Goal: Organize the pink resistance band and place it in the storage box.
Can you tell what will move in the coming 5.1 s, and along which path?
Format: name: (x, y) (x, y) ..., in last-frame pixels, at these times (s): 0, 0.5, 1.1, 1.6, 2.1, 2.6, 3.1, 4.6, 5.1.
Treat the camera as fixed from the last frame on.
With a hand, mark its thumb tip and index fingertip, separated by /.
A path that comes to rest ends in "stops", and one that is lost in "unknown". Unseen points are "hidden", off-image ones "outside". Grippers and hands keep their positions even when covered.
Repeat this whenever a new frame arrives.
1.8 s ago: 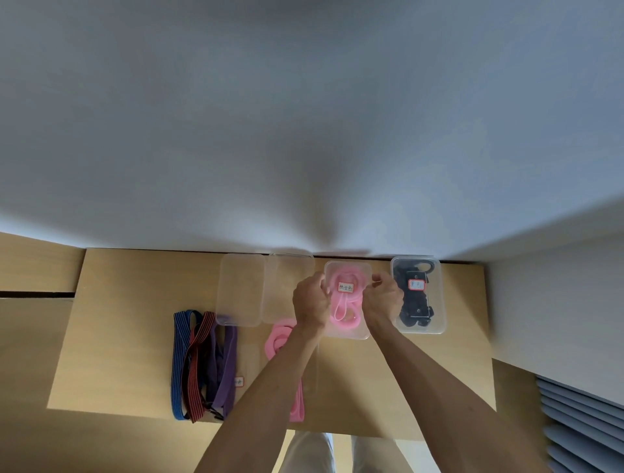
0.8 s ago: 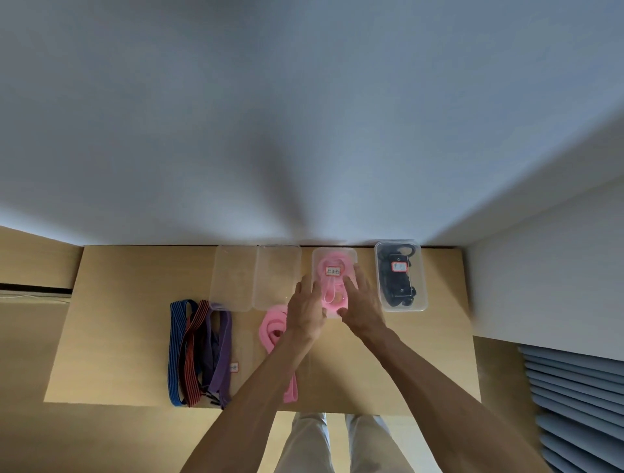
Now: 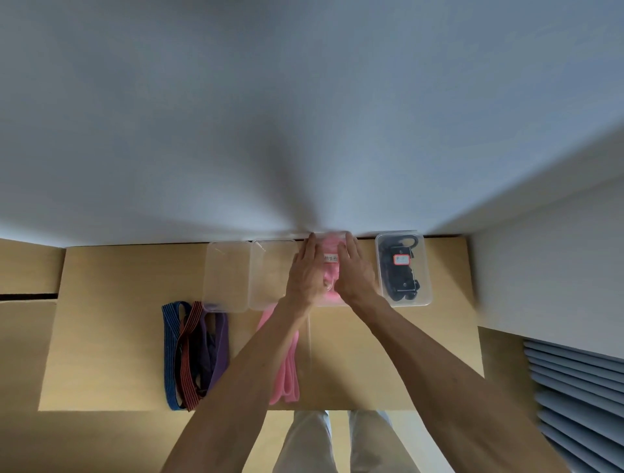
pink figure-eight resistance band: (281, 356) (281, 356) (252, 405) (215, 409) (220, 411) (237, 414) outside hidden outside
left hand: (328, 276)/(319, 240) (329, 296)/(327, 254) (258, 331)/(262, 324) (249, 344)/(257, 341) (255, 339)/(264, 335) (267, 339)/(266, 334) (256, 356)/(258, 345) (167, 358)/(176, 352) (99, 354)/(91, 363)
right hand: (340, 279)/(342, 242) (332, 293)/(339, 251) (294, 335)/(293, 325) (274, 345)/(282, 331) (293, 345)/(285, 349) (303, 351)/(295, 347) (275, 355)/(267, 346) (236, 346)/(223, 372) (263, 360)/(246, 349)

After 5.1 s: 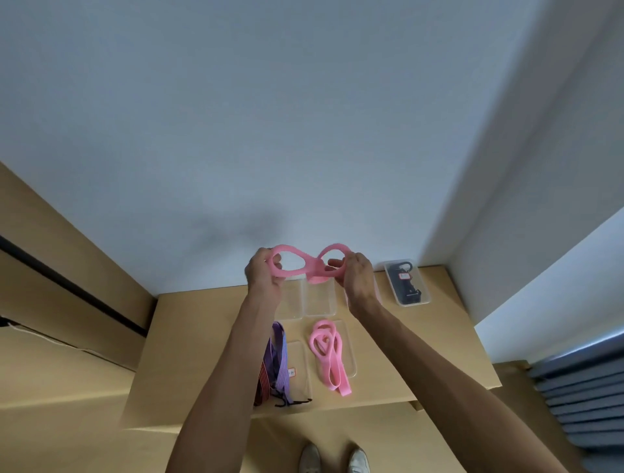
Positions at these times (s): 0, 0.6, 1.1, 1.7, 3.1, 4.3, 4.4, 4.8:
pink figure-eight resistance band: (313, 265) (314, 269) (301, 265) (315, 263) (324, 263) (323, 269) (324, 273) (324, 275)
left hand: (275, 257)/(276, 255) (305, 268)/(306, 270) (287, 260)/(289, 258) (309, 263)/(305, 263) (321, 273)/(323, 272) (318, 276)/(318, 279) (321, 276)/(321, 279) (325, 277)/(322, 284)
right hand: (348, 259)/(338, 261) (328, 251)/(321, 264) (328, 281)/(324, 290) (334, 264)/(325, 275) (325, 263)/(328, 266) (323, 278)/(324, 278) (325, 278)/(321, 277) (321, 263)/(319, 284)

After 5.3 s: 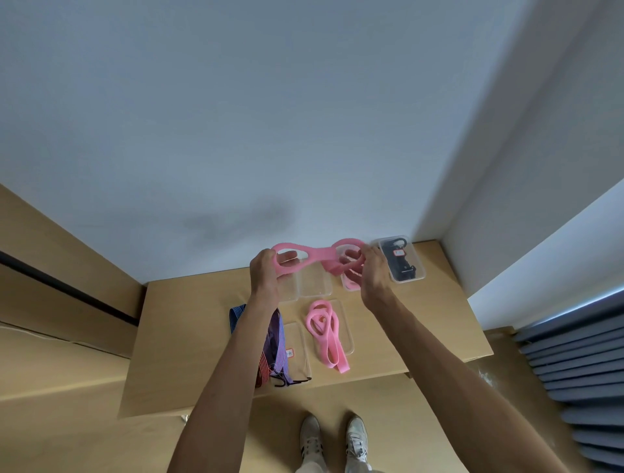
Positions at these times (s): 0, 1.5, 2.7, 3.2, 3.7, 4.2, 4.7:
pink figure-eight resistance band: (321, 256) (310, 267) (322, 277) (318, 274) (319, 270) (325, 276) (320, 276)
left hand: (276, 256)/(283, 252) (299, 253)/(305, 259) (311, 256)/(312, 262) (308, 254)/(310, 254) (315, 260)/(318, 255) (324, 267)/(327, 263) (312, 265)/(315, 261)
right hand: (360, 250)/(351, 250) (316, 286)/(311, 275) (326, 267)/(324, 265) (327, 270)/(324, 269) (334, 284)/(326, 274) (333, 272)/(328, 264) (335, 285)/(327, 271)

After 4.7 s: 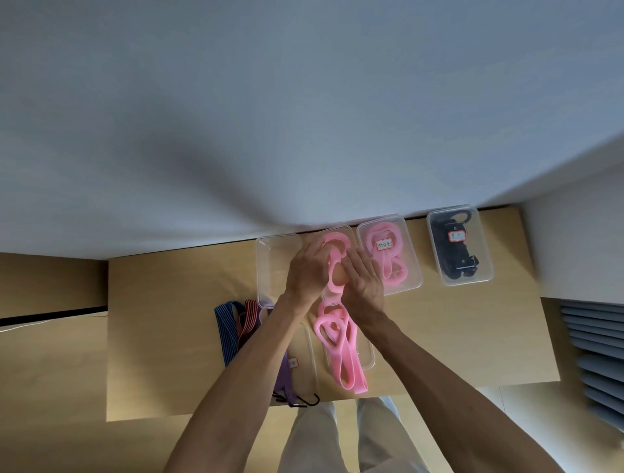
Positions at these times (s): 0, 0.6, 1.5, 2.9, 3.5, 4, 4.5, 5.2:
pink figure-eight resistance band: (334, 258) (333, 259) (331, 274) stops
pink figure-eight resistance band: (338, 342) (338, 342) (336, 342) (376, 378) (313, 373) (302, 356) (334, 374) (306, 343)
left hand: (323, 260)/(329, 252) (322, 281)/(324, 267) (321, 325)/(328, 321) (379, 391)/(379, 392) (293, 403)/(291, 398) (206, 374)/(220, 360) (338, 421)/(341, 385) (276, 355)/(284, 353)
right hand: (356, 287)/(346, 266) (356, 298)/(341, 276) (341, 332)/(343, 327) (397, 386)/(402, 386) (353, 406)/(341, 417) (385, 392)/(363, 385) (362, 395)/(349, 390) (354, 398)/(346, 389)

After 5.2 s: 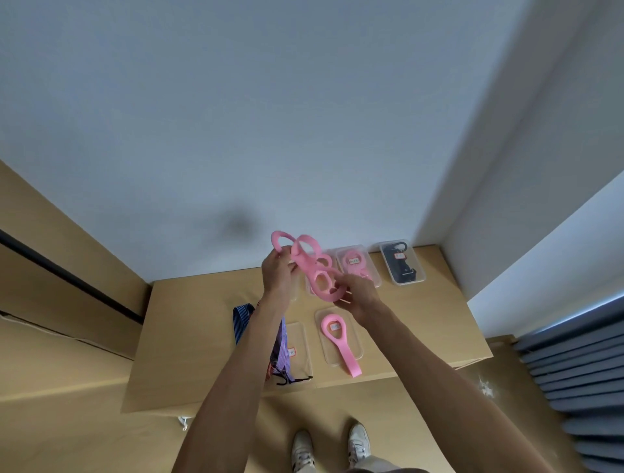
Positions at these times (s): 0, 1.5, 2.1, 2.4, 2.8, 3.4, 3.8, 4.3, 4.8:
pink figure-eight resistance band: (308, 262) (313, 260) (308, 246) (306, 249) (310, 253) (313, 259) (326, 269) (332, 283) (325, 272)
left hand: (294, 254)/(299, 251) (302, 262)/(304, 259) (299, 247)/(305, 253) (302, 245)/(302, 254) (284, 253)/(290, 253) (276, 261)/(281, 257) (324, 271)/(321, 277) (329, 288)/(323, 278) (322, 273)/(322, 267)
right hand: (334, 284)/(330, 284) (339, 246)/(339, 254) (310, 237)/(308, 253) (307, 240)/(307, 248) (332, 251)/(330, 252) (339, 249)/(333, 249) (346, 240)/(342, 244) (337, 274)/(340, 258) (334, 269)/(332, 261)

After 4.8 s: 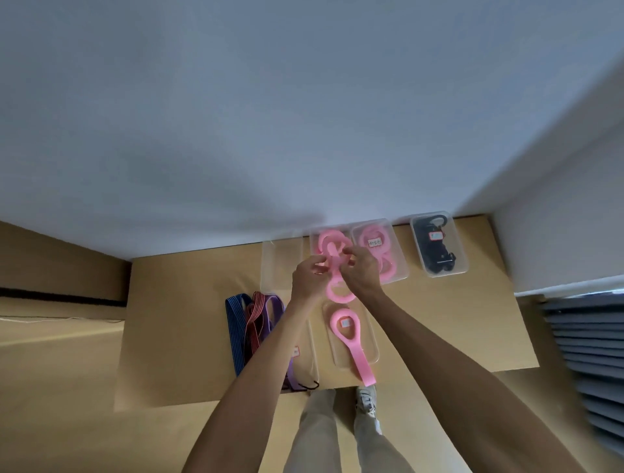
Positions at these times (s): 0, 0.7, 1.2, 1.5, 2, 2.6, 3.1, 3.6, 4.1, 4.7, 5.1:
pink figure-eight resistance band: (335, 269) (331, 259) (329, 262) (332, 257) stops
pink figure-eight resistance band: (353, 343) (353, 343) (353, 343) (353, 343) (352, 342) (358, 350) (359, 326) (376, 299) (368, 308) (308, 278) (312, 285)
left hand: (331, 274)/(332, 264) (321, 263)/(324, 246) (325, 266)/(320, 247) (323, 268)/(322, 247) (328, 314)/(328, 310) (343, 327)/(342, 328) (353, 322)/(356, 326) (369, 294)/(372, 294) (350, 296)/(365, 282) (296, 274)/(299, 283) (305, 276)/(292, 285)
right hand: (348, 267)/(345, 254) (341, 263)/(333, 247) (336, 268)/(333, 245) (345, 264)/(340, 246) (369, 321)/(363, 311) (369, 354)/(369, 343) (365, 326)/(373, 318) (390, 289)/(387, 287) (390, 276)/(386, 281) (285, 279)/(301, 286) (299, 276)/(312, 285)

